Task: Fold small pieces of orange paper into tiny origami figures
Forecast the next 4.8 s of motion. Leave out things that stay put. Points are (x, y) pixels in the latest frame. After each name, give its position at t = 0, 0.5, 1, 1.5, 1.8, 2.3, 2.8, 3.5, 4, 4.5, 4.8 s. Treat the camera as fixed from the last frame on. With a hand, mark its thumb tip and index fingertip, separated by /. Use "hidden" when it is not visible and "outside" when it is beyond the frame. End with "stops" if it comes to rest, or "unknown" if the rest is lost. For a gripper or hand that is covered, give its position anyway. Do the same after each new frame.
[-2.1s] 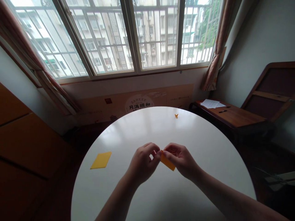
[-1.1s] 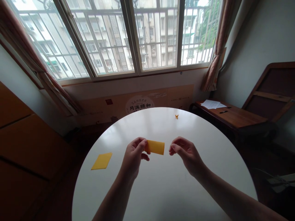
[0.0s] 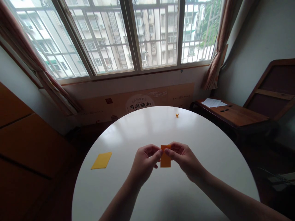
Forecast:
folded orange paper: (165, 157) (167, 157) (167, 157) (171, 164) (172, 163) (172, 161) (172, 159) (173, 158) (172, 154) (171, 157) (173, 158)
left hand: (165, 151)/(164, 155) (165, 151)/(164, 155) (164, 151)/(164, 155) (162, 157)/(166, 155) (162, 156)/(166, 155) (162, 156)/(165, 156) (162, 155)/(164, 155) (161, 152)/(164, 154) (165, 154)/(164, 157) stops
right hand: (165, 150)/(164, 153) (168, 144)/(163, 151) (165, 148)/(165, 153) (163, 154)/(165, 159) (163, 152)/(163, 158) (163, 151)/(164, 158) (163, 154)/(164, 158) (165, 152)/(166, 156) (164, 154)/(166, 158) (168, 148)/(166, 155) (168, 148)/(171, 156)

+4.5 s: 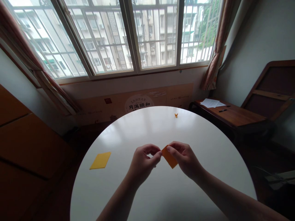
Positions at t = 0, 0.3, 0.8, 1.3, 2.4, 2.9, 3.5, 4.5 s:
folded orange paper: (170, 157) (172, 158) (170, 156) (168, 153) (164, 151) (163, 157) (162, 162) (162, 161)
right hand: (167, 147)/(165, 155) (167, 147)/(170, 155) (165, 148)/(167, 150) (169, 142)/(165, 149) (164, 147)/(163, 153) (162, 155)/(163, 158) (163, 158)/(164, 161) (164, 153)/(164, 153)

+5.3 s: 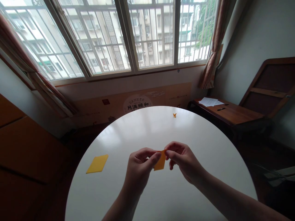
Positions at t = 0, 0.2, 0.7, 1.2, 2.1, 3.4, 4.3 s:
folded orange paper: (160, 160) (160, 160) (159, 158) (160, 157) (160, 159) (163, 155) (160, 159)
left hand: (162, 153)/(161, 157) (162, 154)/(161, 157) (159, 149)/(159, 151) (160, 149)/(160, 153) (156, 149)/(157, 153) (154, 145)/(157, 148) (160, 150)/(160, 154)
right hand: (164, 152)/(165, 154) (165, 151)/(166, 153) (164, 150)/(161, 146) (164, 150)/(163, 151) (161, 155)/(160, 157) (163, 151)/(166, 154) (162, 151)/(163, 157)

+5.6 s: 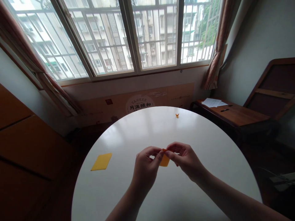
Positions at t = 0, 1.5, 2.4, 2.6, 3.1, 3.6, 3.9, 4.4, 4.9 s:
folded orange paper: (165, 158) (164, 154) (164, 158) (165, 158) (161, 154) (152, 147) (157, 149) (161, 149) (161, 148)
left hand: (164, 152)/(165, 154) (163, 148)/(162, 151) (164, 151)/(165, 155) (163, 150)/(164, 154) (159, 147)/(159, 151) (147, 139)/(146, 140) (152, 141)/(151, 144) (158, 144)/(158, 148) (158, 147)/(158, 148)
right hand: (164, 152)/(164, 153) (169, 152)/(168, 151) (167, 154)/(164, 156) (166, 155)/(164, 156) (167, 155)/(164, 157) (163, 152)/(160, 149) (160, 156)/(160, 155) (165, 147)/(166, 148) (164, 148)/(165, 150)

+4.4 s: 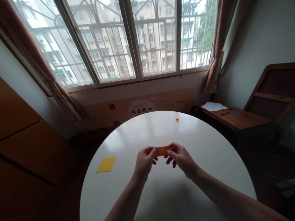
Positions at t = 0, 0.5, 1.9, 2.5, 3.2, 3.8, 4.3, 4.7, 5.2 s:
folded orange paper: (162, 151) (162, 151) (162, 162) (157, 151) (163, 157) (165, 159) (168, 147) (164, 159) (164, 152)
left hand: (159, 147)/(159, 151) (159, 149)/(159, 151) (160, 152)/(161, 160) (152, 144)/(154, 147) (161, 153)/(161, 155) (158, 161)/(160, 162) (153, 148)/(154, 149) (165, 154)/(166, 158) (157, 150)/(158, 154)
right hand: (165, 150)/(166, 151) (165, 151)/(166, 153) (167, 162)/(168, 162) (165, 152)/(165, 153) (164, 153)/(164, 155) (166, 152)/(167, 154) (172, 140)/(172, 143) (164, 151)/(165, 153) (168, 145)/(169, 148)

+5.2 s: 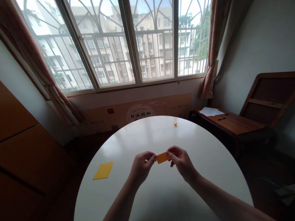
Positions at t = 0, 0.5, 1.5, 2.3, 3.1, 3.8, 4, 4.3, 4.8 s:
folded orange paper: (163, 158) (162, 160) (160, 160) (160, 171) (158, 172) (163, 179) (165, 175) stops
left hand: (156, 155)/(157, 160) (161, 157)/(161, 162) (158, 157)/(159, 162) (161, 167)/(160, 173) (162, 165)/(162, 169) (155, 178)/(159, 178) (154, 190)/(161, 191) (158, 187)/(165, 187) (158, 187)/(164, 186)
right hand: (166, 151)/(167, 154) (164, 153)/(165, 157) (164, 153)/(165, 156) (164, 168)/(163, 169) (163, 172)/(159, 171) (166, 186)/(167, 187) (169, 181)/(169, 183) (168, 177)/(166, 180) (167, 171)/(167, 174)

